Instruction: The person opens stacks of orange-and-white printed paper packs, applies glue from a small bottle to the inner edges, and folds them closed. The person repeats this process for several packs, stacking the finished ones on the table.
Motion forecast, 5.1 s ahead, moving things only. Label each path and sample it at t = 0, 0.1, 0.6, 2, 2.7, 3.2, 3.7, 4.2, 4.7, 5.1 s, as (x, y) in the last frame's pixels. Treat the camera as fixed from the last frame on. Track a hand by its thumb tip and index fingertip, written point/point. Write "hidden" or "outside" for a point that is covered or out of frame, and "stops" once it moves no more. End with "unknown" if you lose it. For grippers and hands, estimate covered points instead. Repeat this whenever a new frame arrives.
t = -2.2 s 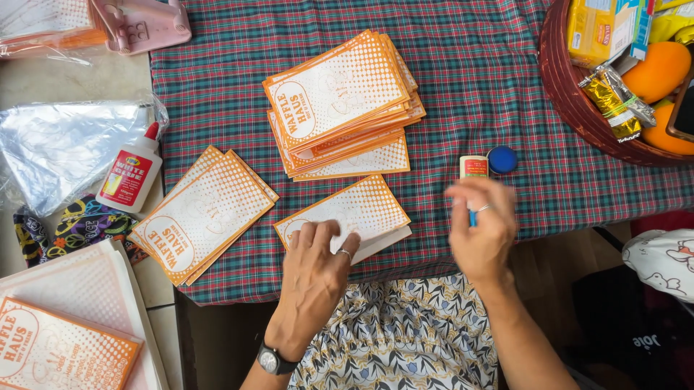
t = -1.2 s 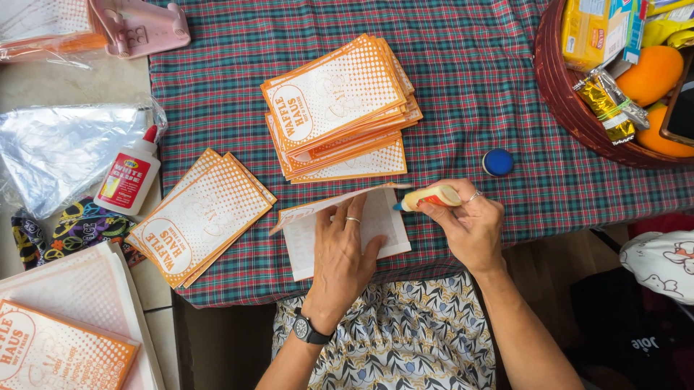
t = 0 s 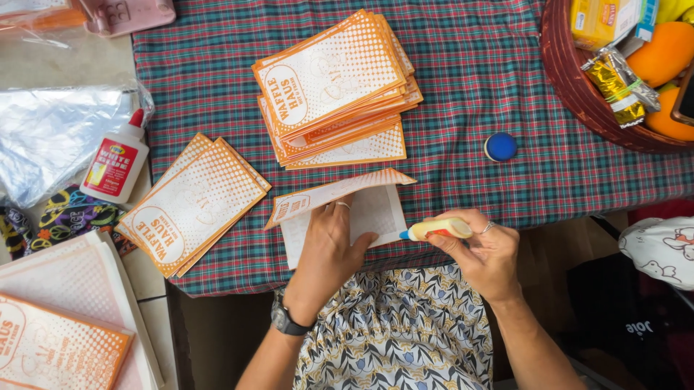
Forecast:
small glue bottle with blue tip: (438, 230) (421, 236) (323, 261) (458, 182) stops
left hand: (372, 237)/(353, 197) (365, 227)/(350, 202) (334, 184)/(353, 184) (299, 265)/(314, 240) (301, 261)/(309, 236) (299, 262)/(303, 251) (300, 265)/(303, 252) (300, 267)/(303, 252) (300, 267)/(302, 253) (385, 207)/(378, 181)
right hand: (430, 233)/(434, 221) (413, 241)/(417, 228) (323, 266)/(323, 255) (399, 243)/(390, 234) (398, 242)/(388, 236) (397, 240)/(389, 235) (400, 239)/(391, 232) (402, 230)/(395, 225) (403, 237)/(384, 183) (405, 233)/(380, 179)

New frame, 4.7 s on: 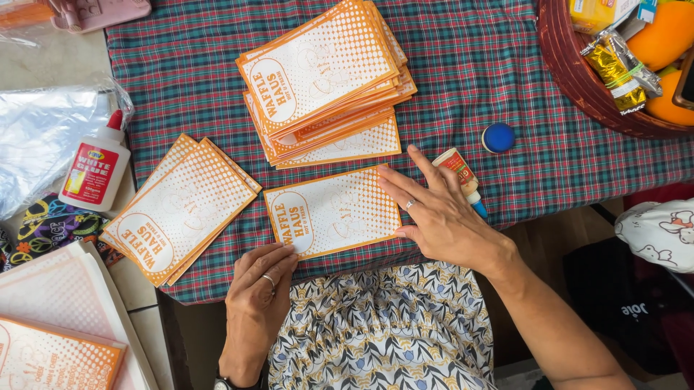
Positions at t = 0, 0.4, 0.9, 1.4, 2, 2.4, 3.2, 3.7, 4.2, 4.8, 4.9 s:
small glue bottle with blue tip: (459, 173) (459, 173) (459, 173) (459, 173) (459, 173) (456, 176) (471, 176) (442, 188) (436, 166) (458, 211) (462, 214)
orange-and-white printed paper pack: (333, 211) (331, 216) (333, 214) (354, 233) (183, 203) stops
orange-and-white printed paper pack: (317, 68) (317, 68) (317, 68) (312, 72) (345, 212) (346, 206) (346, 201) (343, 197) stops
left hand: (295, 270)/(297, 256) (380, 204)/(372, 178) (272, 217)/(265, 189) (355, 284)/(378, 221) (301, 235)/(277, 217) (359, 250)/(350, 231) (337, 219)/(343, 214) (369, 214)/(369, 216) (384, 222)/(365, 163) (390, 244)/(365, 164) (384, 236)/(365, 164)
right hand: (400, 234)/(379, 180) (402, 230)/(374, 176) (395, 235)/(372, 179) (375, 108)/(331, 72) (427, 221)/(401, 201) (454, 183)/(474, 148) (468, 184)/(484, 161) (440, 190)/(449, 181) (434, 169)/(442, 161) (453, 217)/(458, 205) (457, 218)/(463, 204)

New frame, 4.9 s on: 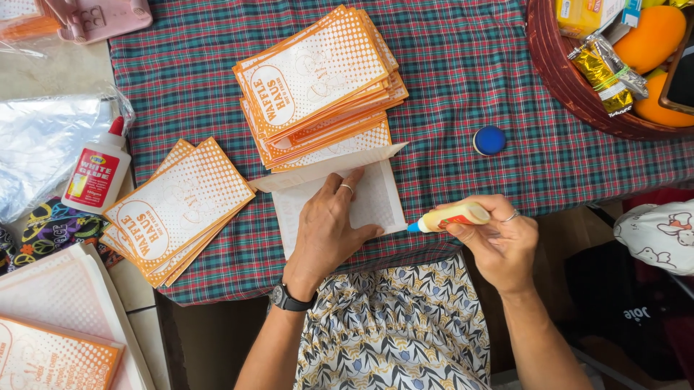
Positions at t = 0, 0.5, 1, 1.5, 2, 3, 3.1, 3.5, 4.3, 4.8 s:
small glue bottle with blue tip: (451, 217) (376, 236) (385, 213) (454, 170) stops
orange-and-white printed paper pack: (335, 196) (334, 180) (325, 171) (331, 178) (344, 206) stops
left hand: (377, 239)/(358, 169) (363, 184)/(362, 184) (358, 188)/(361, 186) (388, 220)/(368, 203) (339, 277)/(348, 268) (308, 257)/(314, 234) (307, 256)/(313, 233) (299, 250)/(313, 233) (368, 213)/(364, 196) (277, 199)/(271, 179)
right hand: (446, 220)/(453, 207) (378, 239)/(379, 226) (396, 216)/(406, 197) (455, 158)/(453, 129) (433, 201)/(427, 195) (401, 234)/(394, 225) (401, 233)/(393, 224) (401, 231)/(392, 224) (408, 229)/(385, 168) (400, 230)/(381, 169)

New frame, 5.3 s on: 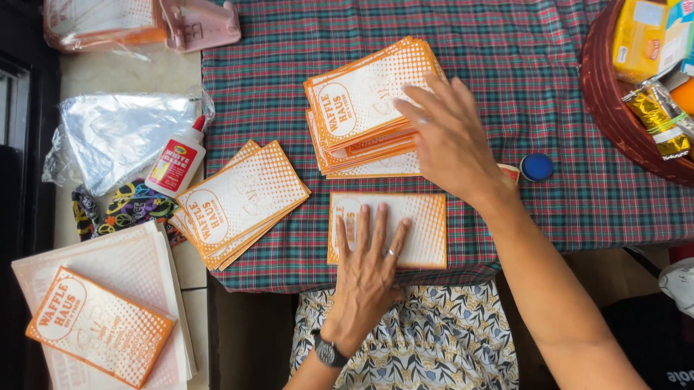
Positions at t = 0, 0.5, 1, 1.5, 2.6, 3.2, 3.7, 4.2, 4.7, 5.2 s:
small glue bottle with blue tip: (507, 178) (507, 178) (507, 178) (508, 181) (489, 193) (501, 225) (410, 253) (466, 219) (516, 193) (516, 193)
orange-and-white printed paper pack: (387, 231) (247, 191) (264, 193) stops
orange-and-white printed paper pack: (371, 94) (393, 212) (394, 219) (398, 213) (392, 212) (388, 208) (387, 186) (387, 197) (397, 218) (392, 215)
left hand: (393, 280)/(407, 218) (255, 219)/(255, 177) (405, 254)/(404, 238) (410, 234)/(407, 233) (439, 252)/(416, 179) (428, 233)/(413, 186) (410, 197)/(407, 201) (408, 211)/(411, 203) (407, 279)/(415, 267) (362, 256)/(372, 233)
right hand: (420, 130)/(397, 105) (410, 243)/(406, 227) (477, 229)/(456, 207) (493, 196)/(508, 172) (477, 199)/(483, 192) (490, 232)/(496, 219) (406, 257)/(405, 245) (462, 219)/(478, 193) (492, 208)/(496, 203) (447, 247)/(444, 238)

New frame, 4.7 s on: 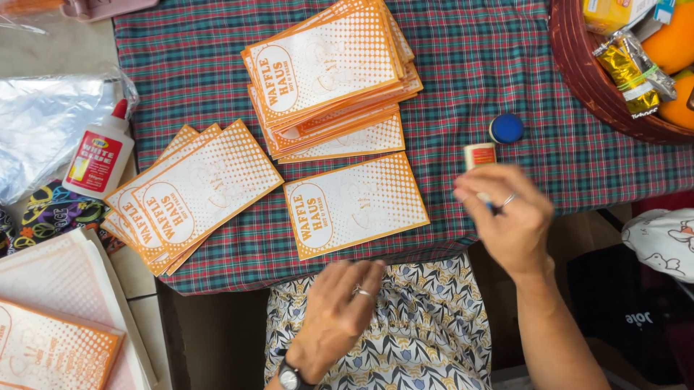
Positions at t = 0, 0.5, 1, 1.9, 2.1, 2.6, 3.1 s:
left hand: (371, 270)/(378, 259) (323, 249)/(330, 225) (312, 245)/(324, 222) (314, 259)/(319, 249) (314, 260)/(319, 248) (313, 263)/(318, 249) (382, 214)/(376, 190)
right hand: (456, 189)/(459, 183) (412, 233)/(407, 224) (415, 230)/(406, 226) (412, 228)/(407, 221) (413, 227)/(409, 216) (414, 227)/(404, 193) (422, 224)/(396, 165)

